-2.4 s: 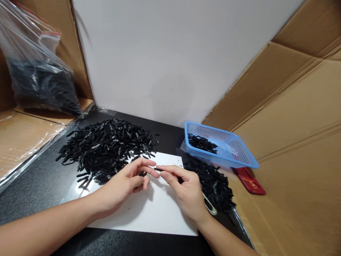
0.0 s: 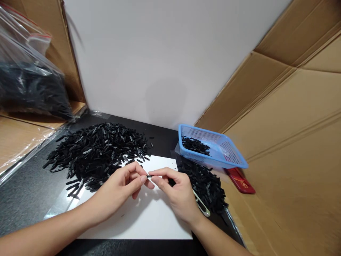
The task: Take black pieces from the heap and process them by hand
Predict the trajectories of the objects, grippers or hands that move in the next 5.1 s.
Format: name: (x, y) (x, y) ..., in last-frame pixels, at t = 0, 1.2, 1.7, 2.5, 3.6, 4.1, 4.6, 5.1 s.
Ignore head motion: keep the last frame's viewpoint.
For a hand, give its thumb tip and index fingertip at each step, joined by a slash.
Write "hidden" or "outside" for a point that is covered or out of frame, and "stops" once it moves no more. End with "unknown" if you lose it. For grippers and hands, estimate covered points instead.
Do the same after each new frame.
bunch of black plastic pieces: (171, 182) hidden (164, 190) (172, 184) (163, 191) (157, 206) hidden hidden
left hand: (149, 179)/(145, 179) (144, 180)/(150, 158) (146, 176)/(151, 162) (141, 162)/(152, 162) (152, 185)/(159, 183) (149, 181)/(144, 194) (125, 155)/(127, 149) (121, 150)/(122, 159)
right hand: (152, 177)/(148, 176) (157, 171)/(154, 169) (148, 181)/(142, 182) (166, 167)/(170, 181) (156, 169)/(156, 176) (149, 180)/(150, 185) (198, 135)/(196, 139) (197, 139)/(194, 141)

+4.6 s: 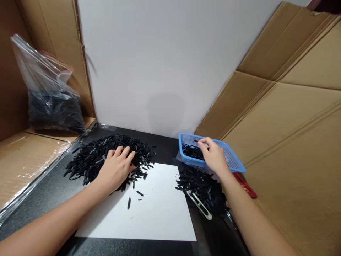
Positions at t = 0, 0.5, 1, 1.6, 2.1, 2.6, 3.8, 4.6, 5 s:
handful of black plastic pieces: hidden hidden (128, 160) (136, 163) (133, 176) (137, 179) (140, 182) (143, 189) (136, 180)
left hand: (134, 163)/(135, 158) (130, 158)/(131, 166) (134, 138)/(130, 154) (138, 146)/(140, 148) (143, 159)/(139, 170) (154, 176)/(156, 175) (157, 178)/(155, 188) (151, 170)/(155, 178) (151, 186)/(148, 183)
right hand: (196, 143)/(195, 147) (196, 147)/(194, 148) (146, 178)/(149, 163) (145, 162)/(134, 159) (128, 222)/(125, 230) (160, 178)/(161, 177) (159, 183)/(158, 185) (144, 192)/(143, 194) (161, 179)/(159, 180)

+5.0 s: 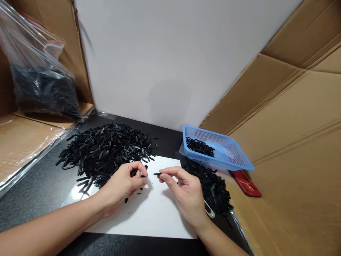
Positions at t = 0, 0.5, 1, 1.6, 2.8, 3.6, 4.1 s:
handful of black plastic pieces: (134, 173) (138, 175) (139, 178) (139, 186) (141, 188) (142, 188) (139, 184)
left hand: (151, 180)/(147, 177) (158, 173)/(155, 179) (160, 172)/(154, 188) (153, 172)/(157, 171) (155, 166)/(158, 184) (158, 171)/(151, 184) (152, 169)/(159, 174)
right hand: (162, 174)/(160, 174) (161, 172)/(161, 175) (162, 174)/(162, 180) (163, 175)/(164, 173) (161, 171)/(158, 175) (162, 173)/(163, 182) (201, 174)/(199, 177)

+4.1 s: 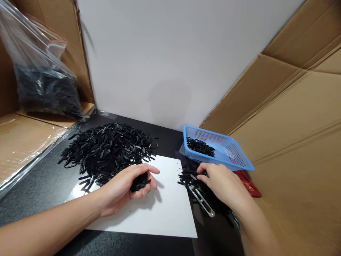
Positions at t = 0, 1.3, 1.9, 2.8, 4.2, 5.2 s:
handful of black plastic pieces: (140, 183) (143, 189) (141, 188) (142, 176) (139, 173) (136, 172)
small black plastic strip: hidden hidden hidden hidden (156, 175) (162, 169)
left hand: (152, 167)/(160, 173) (159, 170)/(156, 188) (156, 174)/(160, 177) (159, 179)/(160, 176) (159, 172)/(152, 178) (155, 165)/(153, 178)
right hand: (201, 173)/(199, 176) (160, 173)/(161, 185) (161, 173)/(157, 174) (158, 175)/(152, 171) (165, 168)/(164, 172) (166, 168)/(168, 179)

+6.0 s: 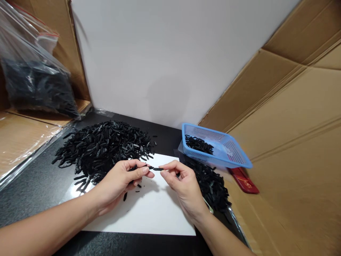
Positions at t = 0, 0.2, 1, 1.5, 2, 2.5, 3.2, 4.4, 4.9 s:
handful of black plastic pieces: (134, 170) (133, 170) (133, 173) hidden hidden hidden (137, 186) hidden (135, 185)
left hand: (154, 167)/(151, 173) (154, 166)/(152, 168) (155, 168)/(155, 180) (156, 170)/(157, 186) (157, 171)/(152, 186) (157, 167)/(150, 182) (154, 168)/(153, 171) (154, 167)/(146, 174) (151, 168)/(155, 169)
right hand: (160, 171)/(159, 170) (162, 170)/(162, 169) (164, 169)/(161, 170) (166, 167)/(158, 164) (158, 174)/(152, 170) (158, 173)/(153, 171) (160, 169)/(157, 173) (159, 172)/(154, 171) (162, 168)/(162, 178)

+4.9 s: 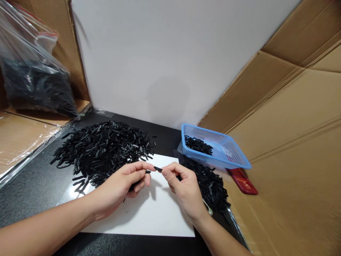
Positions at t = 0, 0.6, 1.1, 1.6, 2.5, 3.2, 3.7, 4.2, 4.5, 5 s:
handful of black plastic pieces: (134, 186) hidden hidden hidden hidden (137, 189) (138, 178) (136, 183) (137, 174) (133, 172)
left hand: (151, 168)/(155, 170) (155, 170)/(152, 176) (151, 177)/(154, 173) (154, 172)/(154, 175) (154, 171)/(148, 173) (150, 177)/(153, 176) (153, 182)/(154, 177) (151, 166)/(155, 178) (155, 172)/(157, 176) (156, 171)/(147, 182)
right hand: (162, 169)/(161, 179) (156, 177)/(155, 171) (159, 172)/(155, 170) (161, 170)/(157, 170) (163, 165)/(161, 173) (159, 175)/(155, 173) (159, 172)/(154, 170) (163, 168)/(160, 176) (164, 168)/(164, 179) (156, 176)/(157, 188)

